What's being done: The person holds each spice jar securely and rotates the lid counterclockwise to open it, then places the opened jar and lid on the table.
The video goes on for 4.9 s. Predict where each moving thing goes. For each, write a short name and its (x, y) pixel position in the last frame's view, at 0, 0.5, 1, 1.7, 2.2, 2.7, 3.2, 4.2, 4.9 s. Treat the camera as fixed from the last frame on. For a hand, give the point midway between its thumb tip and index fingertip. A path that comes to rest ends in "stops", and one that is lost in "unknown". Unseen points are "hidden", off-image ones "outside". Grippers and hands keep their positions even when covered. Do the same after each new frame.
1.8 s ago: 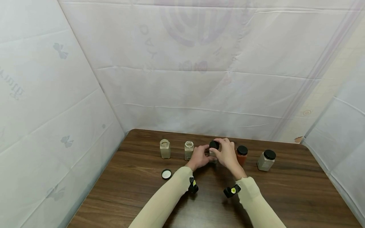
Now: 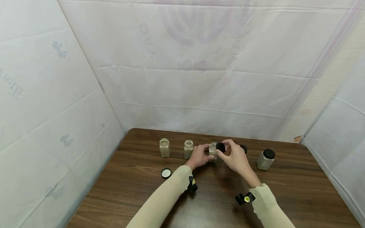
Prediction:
black jar lid with white lining: (221, 147) (221, 150) (222, 154) (221, 158) (218, 162) (215, 167) (213, 172) (210, 175) (210, 175)
right hand: (215, 147) (214, 150) (215, 153) (216, 160) (214, 163) (212, 167) (209, 173) (206, 178) (206, 178)

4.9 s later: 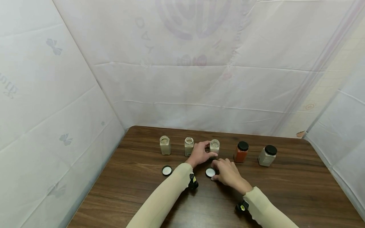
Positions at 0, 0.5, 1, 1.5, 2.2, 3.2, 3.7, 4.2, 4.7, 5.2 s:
left hand: (212, 149) (212, 149) (211, 149) (211, 146) (209, 144) (215, 141) (225, 143) (232, 147) (235, 150) (234, 150)
right hand: (207, 175) (207, 174) (212, 172) (216, 168) (220, 165) (236, 158) (244, 155) (248, 152) (249, 150) (248, 149)

